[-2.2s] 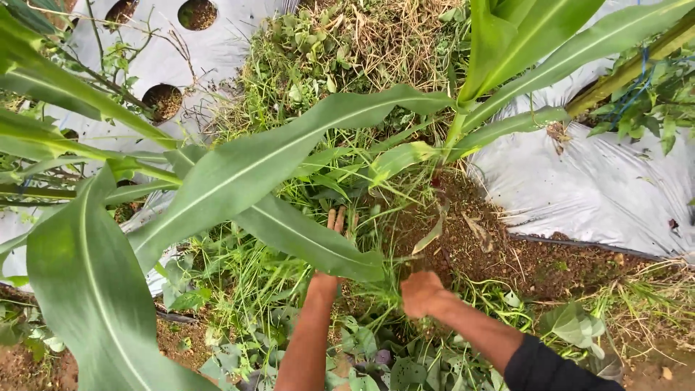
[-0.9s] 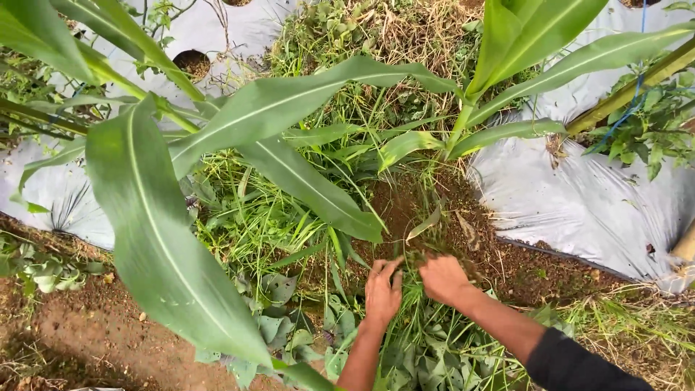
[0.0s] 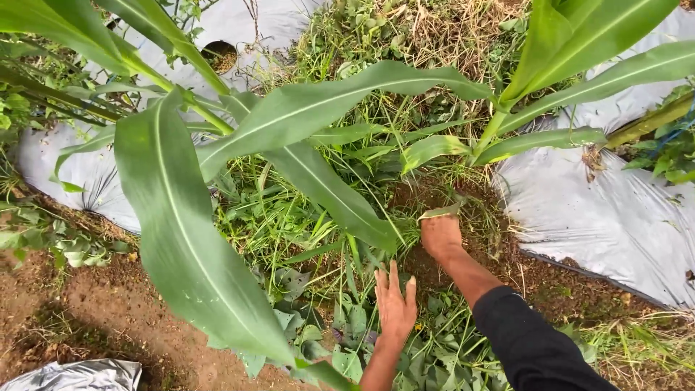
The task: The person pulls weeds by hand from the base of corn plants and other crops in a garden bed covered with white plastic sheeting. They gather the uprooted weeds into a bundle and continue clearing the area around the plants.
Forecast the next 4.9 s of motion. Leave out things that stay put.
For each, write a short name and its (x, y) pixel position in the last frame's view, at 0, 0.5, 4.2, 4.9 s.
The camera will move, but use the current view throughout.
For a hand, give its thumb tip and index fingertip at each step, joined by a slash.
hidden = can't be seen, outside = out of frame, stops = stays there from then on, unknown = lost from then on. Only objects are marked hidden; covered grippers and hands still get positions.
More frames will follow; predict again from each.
bundle of green grassy weeds: (400, 234) (384, 256) (375, 302) (372, 281)
left hand: (412, 278)/(391, 259) (415, 301)/(394, 282) (442, 328)/(419, 301) (432, 334)/(416, 311)
right hand: (433, 229)/(435, 232) (421, 245)/(410, 225) (425, 279)/(418, 285) (407, 277)/(409, 277)

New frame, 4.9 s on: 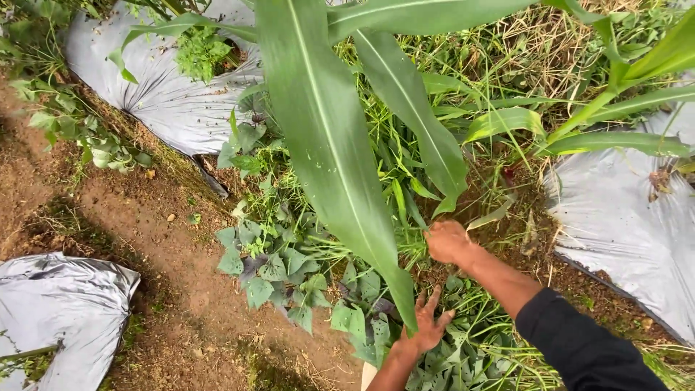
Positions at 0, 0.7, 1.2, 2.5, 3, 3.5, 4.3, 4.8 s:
bundle of green grassy weeds: (400, 248) (427, 273) (454, 304) (376, 344) (391, 349) (315, 308) (298, 266) (308, 241)
left hand: (454, 309)/(439, 285) (458, 321)/(448, 302) (475, 347)/(468, 332) outside/(339, 380) outside/(324, 375) (241, 347)/(251, 330) (221, 298)/(235, 286) (239, 258)/(251, 250)
right hand: (436, 252)/(438, 252) (469, 303)/(481, 301) (506, 346)/(502, 343) outside outside (325, 350)/(339, 351) (302, 311)/(308, 317) (310, 281)/(323, 285)

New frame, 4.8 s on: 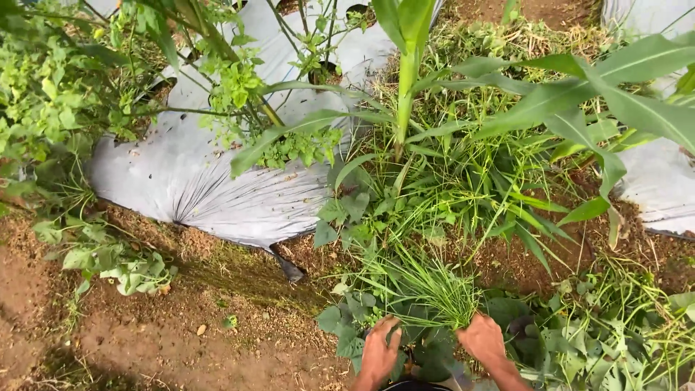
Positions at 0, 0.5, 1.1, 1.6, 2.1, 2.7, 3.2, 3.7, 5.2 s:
bundle of green grassy weeds: (434, 293) (448, 307) (433, 321) (414, 273) (368, 248) (355, 216) (352, 220) stops
left hand: (399, 330)/(399, 319) (406, 344)/(409, 333) (372, 369)/(378, 356) (401, 299)/(403, 288) (406, 240)/(395, 266) (371, 229)/(356, 234) (369, 237)/(358, 241) (351, 239)/(357, 246) (348, 229)/(353, 236)
right hand: (459, 332)/(471, 332) (460, 346)/(479, 347) (439, 367)/(455, 373) (438, 303)/(455, 297) (395, 270)/(396, 250) (463, 222)/(465, 208) (472, 198)/(470, 187) (431, 227)/(429, 192) (432, 216)/(434, 220)

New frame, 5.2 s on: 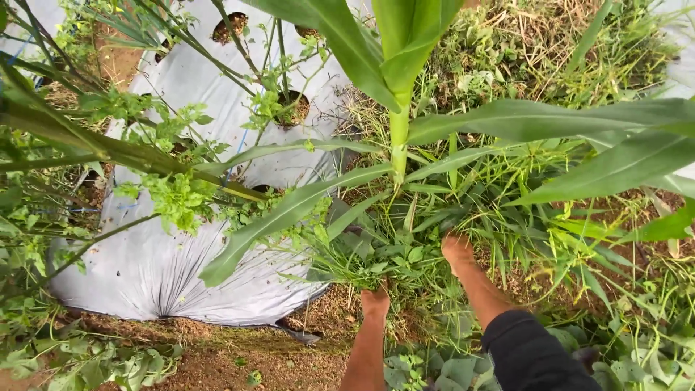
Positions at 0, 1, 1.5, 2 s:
bundle of green grassy weeds: (356, 268) (355, 266) (358, 269) (351, 300)
left hand: (357, 283)/(364, 285) (361, 268)/(361, 283) (364, 260)/(359, 281) (386, 292)/(369, 314)
right hand: (448, 247)/(451, 249) (446, 256)/(448, 257) (428, 291)/(417, 291) (407, 311)/(410, 323)

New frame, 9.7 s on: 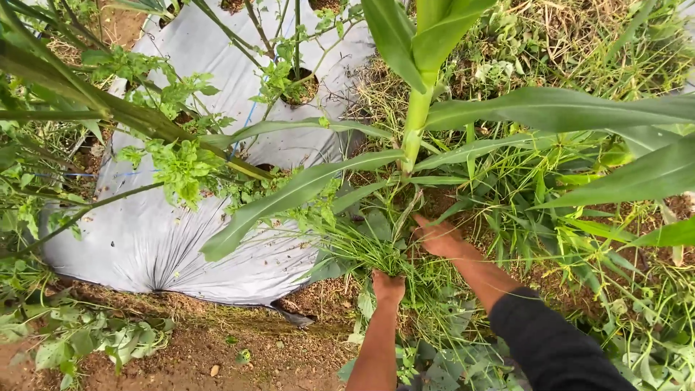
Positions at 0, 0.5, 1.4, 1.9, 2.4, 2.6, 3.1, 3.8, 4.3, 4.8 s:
bundle of green grassy weeds: hidden hidden (337, 322) (343, 329) (326, 342) (327, 336) (328, 324) (328, 319) (335, 319) (337, 309)
right hand: (414, 229)/(414, 216) (432, 248)/(433, 245) (404, 309)/(403, 325) (411, 347)/(386, 314) (391, 355)/(363, 325) (404, 345)/(367, 307) (425, 286)/(416, 265) (414, 267)/(425, 282) (405, 287)/(409, 286) (400, 344)/(379, 320)

